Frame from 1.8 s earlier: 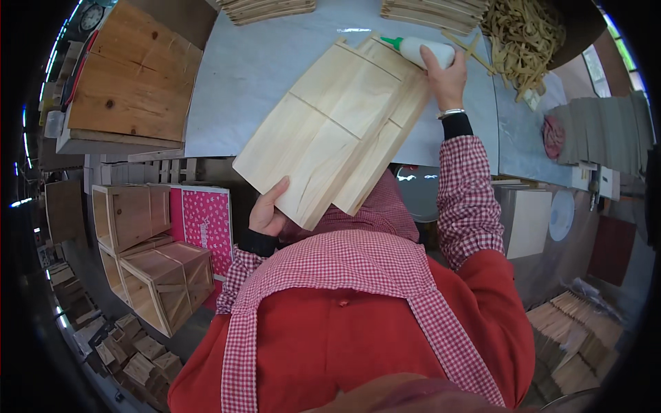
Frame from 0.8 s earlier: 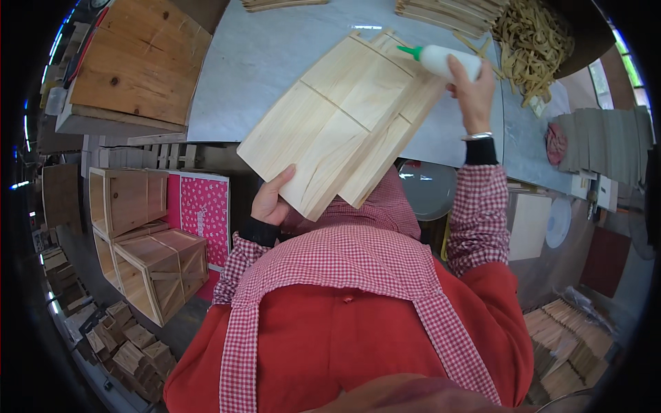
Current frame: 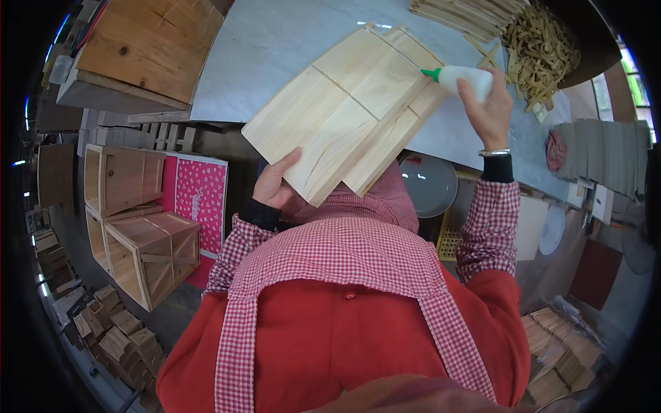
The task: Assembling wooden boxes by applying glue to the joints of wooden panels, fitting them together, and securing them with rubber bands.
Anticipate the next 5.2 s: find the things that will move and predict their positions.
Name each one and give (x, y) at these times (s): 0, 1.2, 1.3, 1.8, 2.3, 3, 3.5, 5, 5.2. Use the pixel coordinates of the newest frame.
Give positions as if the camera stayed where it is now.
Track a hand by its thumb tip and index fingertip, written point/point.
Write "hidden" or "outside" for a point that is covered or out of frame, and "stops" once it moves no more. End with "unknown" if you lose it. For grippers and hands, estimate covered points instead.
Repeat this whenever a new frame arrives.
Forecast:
white glue bottle with green nozzle: (462, 81) (426, 137) (439, 138) (472, 103) (449, 123) (386, 187) (416, 167) (397, 71) (407, 81)
pale grooved wooden panel: (337, 106) (333, 107) (337, 107) (337, 104) (333, 103) (334, 106) (299, 84) hidden hidden
pale grooved wooden panel: (401, 120) (401, 120) (401, 120) (401, 120) (401, 120) (401, 120) (401, 120) (401, 120) (363, 114)
left hand: (298, 153)/(299, 140) (299, 148)/(300, 140) (299, 145)/(300, 137) (287, 142)/(293, 136) (286, 138)/(292, 131) (295, 125)/(301, 117) (259, 117)/(268, 105) (296, 150)/(301, 156) (321, 142)/(330, 142)
right hand: (460, 81)/(480, 71) (428, 139)/(448, 122) (445, 139)/(461, 129) (485, 104)/(483, 109) (462, 120)/(465, 122) (373, 201)/(387, 181) (436, 173)/(433, 154) (396, 70)/(417, 62) (407, 81)/(427, 69)

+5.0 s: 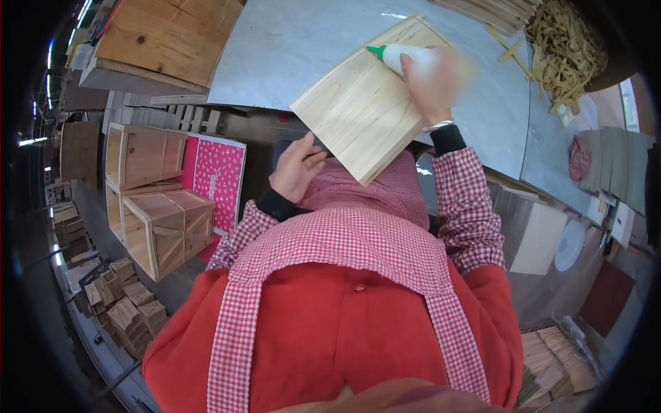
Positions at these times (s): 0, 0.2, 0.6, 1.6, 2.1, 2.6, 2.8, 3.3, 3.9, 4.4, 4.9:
white glue bottle with green nozzle: (407, 59) (417, 70) (475, 133) (499, 118) (423, 177) (428, 164) (472, 151) (499, 130) (500, 134) (514, 142) (503, 82)
pale grooved wooden panel: (367, 101) (369, 102) (382, 98) (388, 90) (378, 84) (369, 71) (299, 64) (268, 68) stops
grooved wooden panel with swirled grain: hidden hidden hidden hidden hidden hidden hidden hidden outside outside (390, 103)
left hand: (305, 136)/(311, 142) (330, 129)/(341, 130) (345, 124)/(355, 122) (329, 113)/(342, 110) (336, 97)/(347, 94) (320, 89)/(337, 84) (258, 104)/(272, 96) outside outside (202, 27)/(191, 12) (350, 135)/(361, 127)
right hand: (405, 58)/(429, 50) (417, 70)/(438, 58) (475, 132)/(496, 124) (510, 114)/(512, 120) (433, 175)/(448, 162) (443, 170)/(453, 154) (492, 159)/(491, 145) (521, 144)/(504, 133) (524, 145)/(506, 137) (542, 162)/(521, 144) (525, 92)/(519, 87)

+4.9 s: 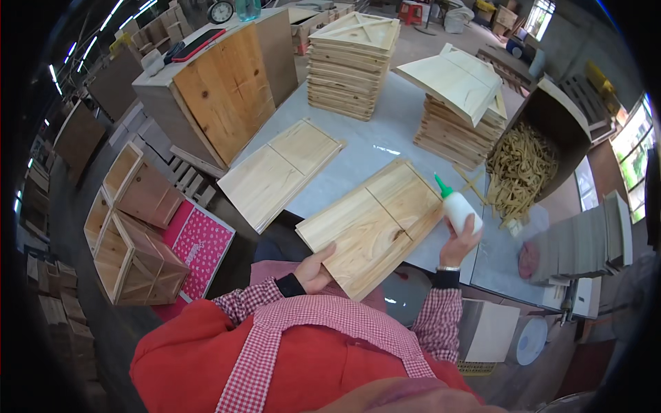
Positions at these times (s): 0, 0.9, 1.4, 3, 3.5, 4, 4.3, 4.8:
white glue bottle with green nozzle: (460, 211) (434, 183) (453, 225) (439, 232) (459, 227) (425, 182) (420, 175) (457, 213)
grooved wooden panel with swirled grain: (370, 225) (361, 227) (364, 232) (354, 227) (358, 225) (357, 235) stops
grooved wooden panel with dark knots: hidden hidden hidden hidden (392, 252) (388, 267) stops
left hand: (334, 245)/(342, 242) (325, 261)/(328, 257) (336, 255)/(339, 249) (321, 255)/(328, 248) (326, 255)/(333, 252) stops
right hand: (476, 216)/(473, 213) (447, 182)/(447, 181) (468, 229)/(462, 221) (455, 242)/(452, 235) (471, 235)/(470, 224) (430, 178)/(443, 180) (421, 170)/(438, 167) (456, 210)/(472, 207)

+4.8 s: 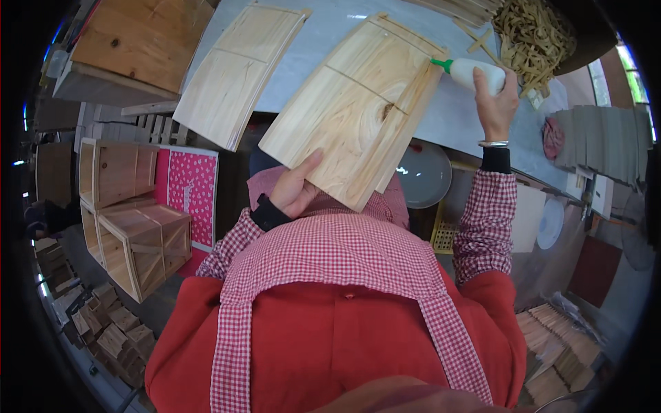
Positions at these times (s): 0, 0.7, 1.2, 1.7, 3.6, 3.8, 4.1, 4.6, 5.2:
white glue bottle with green nozzle: (474, 74) (416, 94) (477, 134) (491, 72) (479, 133) (474, 119) (466, 104) (424, 29) (481, 68)
grooved wooden panel with swirled grain: (353, 112) (350, 118) (355, 111) (360, 99) outside hidden hidden hidden hidden
grooved wooden panel with dark knots: (398, 147) (372, 98) stops
left hand: (319, 153)/(326, 145) (322, 151)/(329, 146) (311, 146)/(325, 140) (303, 145)/(318, 137) (175, 56)/(191, 38) outside outside (294, 160)/(304, 172) (331, 143)/(343, 143)
right hand: (473, 71)/(492, 68) (420, 92)/(437, 79) (489, 133)/(491, 129) (505, 72)/(503, 76) (508, 146)/(496, 125) (498, 137)/(492, 121) (484, 105)/(481, 100) (427, 24)/(445, 22) (480, 63)/(496, 59)

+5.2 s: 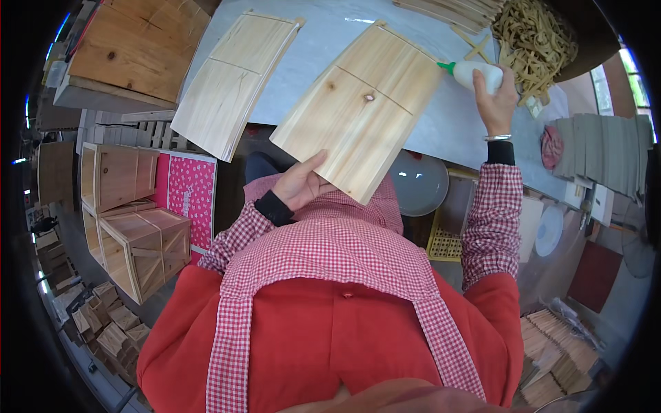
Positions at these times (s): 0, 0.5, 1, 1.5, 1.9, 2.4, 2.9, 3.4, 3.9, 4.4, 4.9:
white glue bottle with green nozzle: (475, 75) (387, 77) (454, 133) (493, 118) (495, 82) (465, 142) (436, 168) (490, 148) (536, 134) stops
grooved wooden panel with dark knots: (362, 108) (355, 116) (359, 115) (368, 106) (368, 107) (359, 90) (341, 87) (352, 64) (352, 66) (335, 72) (305, 83)
left hand: (323, 154)/(336, 153) (334, 152)/(345, 147) (333, 152)/(343, 147) (321, 148)/(334, 140) (317, 150)/(331, 141) (313, 127)/(328, 119) (310, 105)/(325, 97) (300, 110)/(316, 100) (286, 126)/(304, 116) (288, 138)/(306, 126) (269, 159)/(285, 139)
right hand: (474, 71)/(492, 66) (390, 70)/(409, 61) (459, 123)/(474, 114) (498, 115)/(498, 114) (500, 77)/(503, 85) (476, 128)/(480, 124) (449, 153)/(459, 140) (493, 149)/(499, 142) (534, 128)/(543, 138) (551, 126)/(560, 127) outside

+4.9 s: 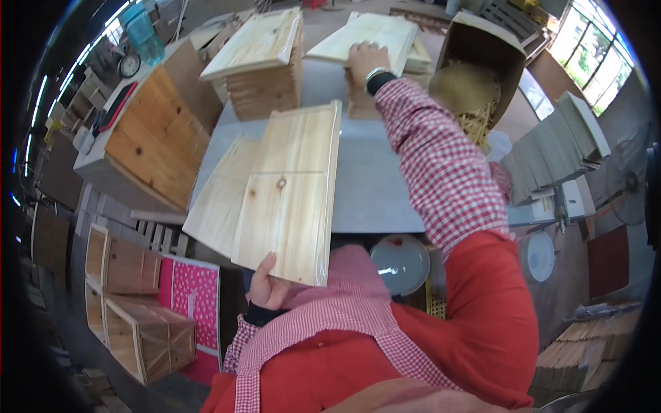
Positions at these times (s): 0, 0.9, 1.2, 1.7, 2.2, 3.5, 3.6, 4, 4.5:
pale grooved wooden panel: (367, 39) (348, 193) (348, 193) (354, 195) stops
grooved wooden panel with dark knots: (291, 191) (244, 198) (269, 184) (299, 178) (290, 174) (282, 188) (290, 181) (284, 186) (282, 183)
thin square plywood board: hidden hidden hidden hidden hidden hidden (466, 79) (347, 135) (348, 114)
left hand: (271, 254)/(280, 240) (250, 250)/(239, 230) (279, 232)/(266, 214) (302, 237)/(296, 227) (285, 237)/(274, 225) (298, 231)/(294, 223) (299, 231)/(294, 223) (296, 237)/(290, 227) (293, 241)/(286, 231)
right hand: (355, 64)/(361, 45) (371, 246)/(349, 225) (367, 248)/(346, 226) (366, 253)/(346, 228) (498, 182)/(499, 177) unknown

